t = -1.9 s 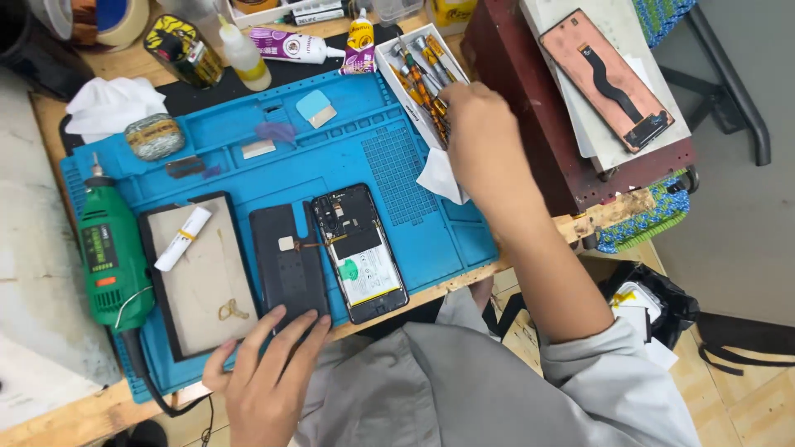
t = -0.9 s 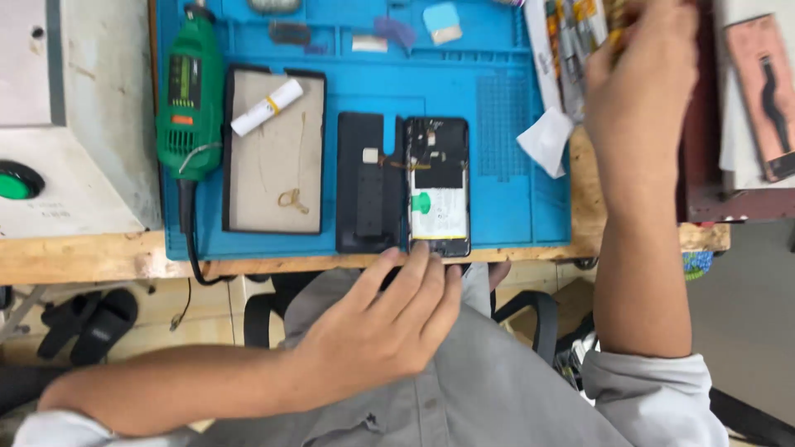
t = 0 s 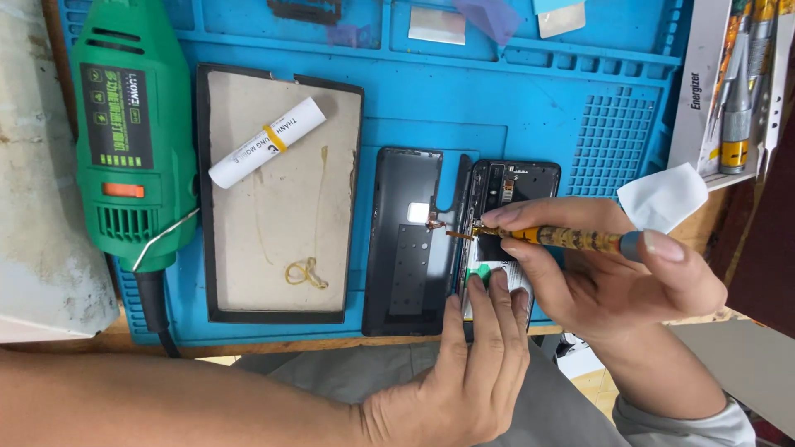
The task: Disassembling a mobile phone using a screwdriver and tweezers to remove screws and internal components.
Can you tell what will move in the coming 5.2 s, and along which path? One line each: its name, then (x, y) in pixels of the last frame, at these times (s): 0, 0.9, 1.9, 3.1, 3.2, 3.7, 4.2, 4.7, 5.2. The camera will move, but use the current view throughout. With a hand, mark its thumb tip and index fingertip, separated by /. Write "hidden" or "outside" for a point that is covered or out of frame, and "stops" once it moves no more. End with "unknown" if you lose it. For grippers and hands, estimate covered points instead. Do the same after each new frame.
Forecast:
yellow precision screwdriver: (565, 237) (545, 270) (535, 268) (555, 236) (560, 235) (661, 225) (718, 304) (754, 277) outside
left hand: (521, 337)/(522, 294) (518, 336)/(516, 294) (513, 337)/(512, 287) (514, 335)/(519, 292) (513, 331)/(523, 294) (540, 411)/(534, 357) (581, 347)/(546, 347) (332, 294)/(300, 288) (321, 347)/(305, 343)
right hand: (565, 264)/(524, 224) (487, 282)/(527, 231) (524, 280)/(590, 315) (523, 255)/(642, 231) (522, 242)/(645, 231) (588, 229)/outside (636, 281)/outside (675, 255)/outside (734, 210)/outside

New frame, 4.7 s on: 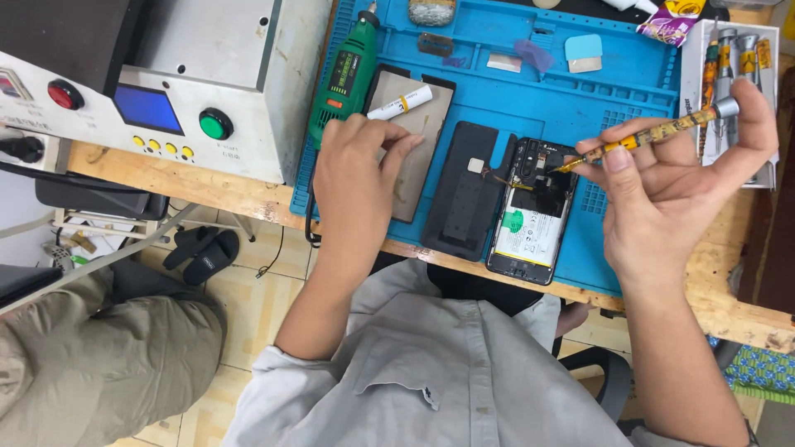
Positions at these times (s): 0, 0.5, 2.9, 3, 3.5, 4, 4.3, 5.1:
yellow precision screwdriver: (646, 137) (690, 123) (692, 112) hidden hidden hidden hidden hidden
metal tweezers with amber taped end: hidden hidden hidden hidden hidden outside (683, 214) (584, 193)
left hand: (420, 139)/(405, 138) (402, 194)/(396, 183) outside (792, 203)/outside (492, 359)/(502, 357) (476, 310)/(482, 311) (502, 261)/(506, 254) (515, 252)/(517, 228)
right hand: (612, 141)/(727, 95) (653, 124)/(784, 88) (677, 140)/(694, 107) (738, 136)/(737, 117) (770, 123)/(777, 107) outside (652, 190)/(627, 178) (548, 194)/(548, 170)

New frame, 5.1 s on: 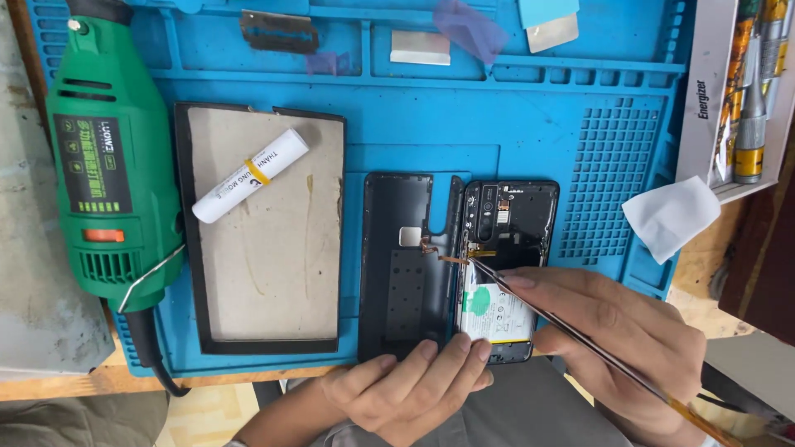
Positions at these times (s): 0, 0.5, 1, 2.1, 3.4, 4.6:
metal tweezers with amber taped end: (596, 351) (593, 336) (605, 336) (605, 328) (587, 344) (464, 430)
tiny metal bracket: (473, 250) (473, 250) (473, 250) (472, 248) (477, 248) (405, 302)
left hand: (489, 384)/(485, 347) (485, 387)/(480, 344) (485, 388)/(481, 346) (487, 386)/(481, 345) (489, 384)/(486, 346) (448, 430)/(448, 387)
right hand: (537, 347)/(525, 284) (558, 332)/(527, 281) (553, 315)/(528, 277) (552, 314)/(528, 278) (542, 338)/(528, 281) (456, 444)/(427, 386)

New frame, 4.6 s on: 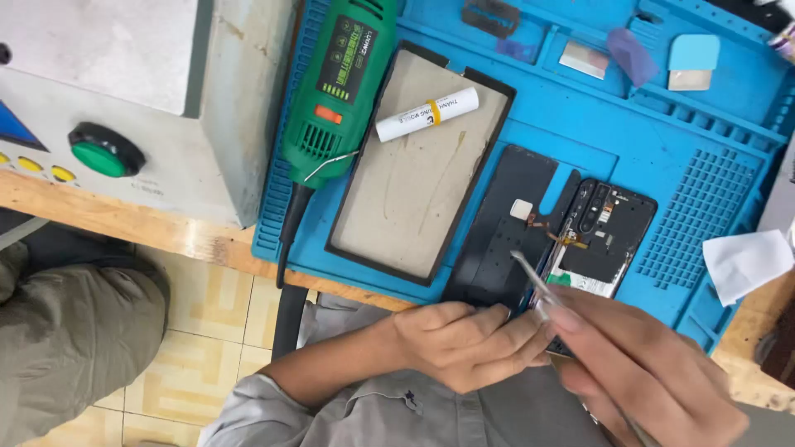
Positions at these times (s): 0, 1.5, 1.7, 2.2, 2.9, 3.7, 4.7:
metal tweezers with amber taped end: (578, 348) (528, 287) (583, 313) (712, 254) outside stops
tiny metal bracket: (515, 255) (440, 211) stops
left hand: (543, 361)/(547, 328) (450, 295)/(432, 222) (446, 280)/(440, 224) (456, 258)/(445, 273) (570, 358)/(569, 335) (566, 355)/(554, 334) (564, 355)/(552, 334)
right hand: (561, 364)/(552, 305) (477, 296)/(460, 259) (545, 334)/(517, 283) outside (610, 252)/(608, 237) (602, 248)/(596, 234) (597, 244)/(593, 235)

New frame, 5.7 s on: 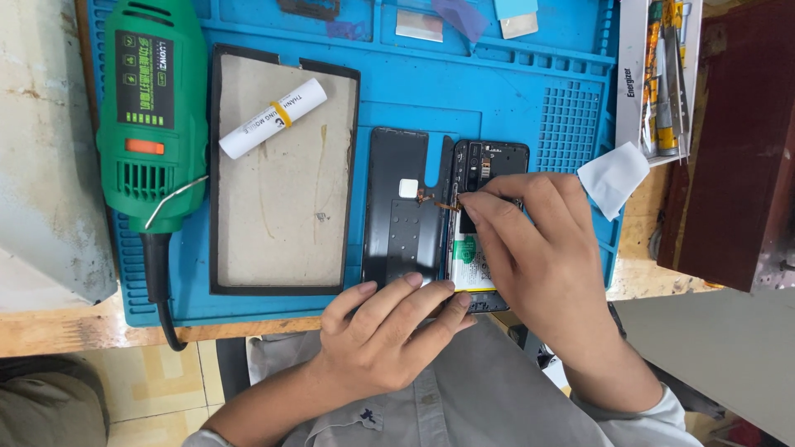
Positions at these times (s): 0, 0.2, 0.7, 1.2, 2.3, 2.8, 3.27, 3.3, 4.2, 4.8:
black phone back cover: (405, 211) (405, 211) (405, 211) (407, 236) (141, 339) (259, 236) (263, 213) (265, 211) (283, 243) (283, 243)
white paper roll with yellow band: (272, 118) (272, 118) (272, 118) (272, 118) (259, 115) (312, 70) (315, 67) (314, 65) (251, 98) (251, 98)
left hand: (474, 319)/(460, 303) (475, 319)/(462, 303) (477, 336)/(466, 321) (447, 358)/(402, 337) outside (277, 394)/(242, 381) (289, 342)/(190, 322) (290, 340)/(178, 320) (369, 372)/(317, 340) (513, 383)/(520, 350)
right hand: (479, 207)/(467, 196) (473, 188)/(470, 192) (522, 246)/(536, 203) (512, 350)/(547, 301) (267, 177)/(244, 152) (335, 166)/(316, 128) (339, 167)/(324, 135) (339, 166)/(323, 135) (475, 172)/(459, 110) (557, 338)/(562, 284)

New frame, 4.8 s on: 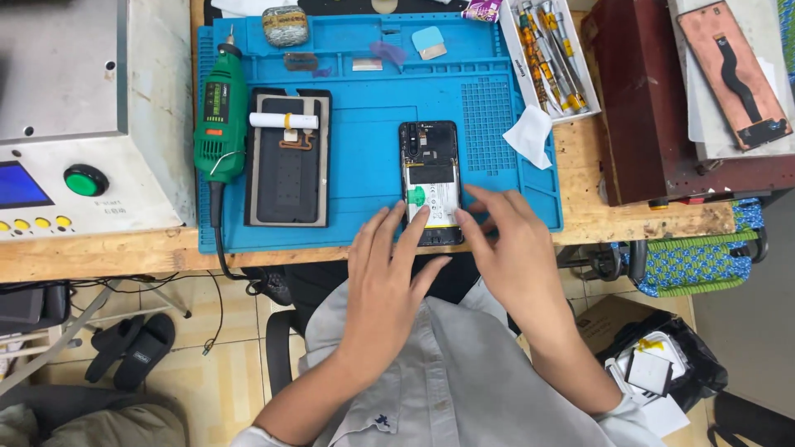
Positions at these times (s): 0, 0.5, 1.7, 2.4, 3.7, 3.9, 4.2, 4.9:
opened phone body with white battery: (431, 183) (435, 182) (371, 31) (339, 25) (345, 24) (345, 10) (349, 34) (378, 73)
black handheld tool with metal rod: hidden hidden hidden hidden hidden hidden outside (404, 102)
left hand: (443, 258)/(426, 212) (448, 247)/(434, 210) (348, 17)/outside outside outside outside outside outside
right hand: (464, 214)/(467, 181) (496, 194)/(495, 186) (349, 279)/(288, 211) outside unknown

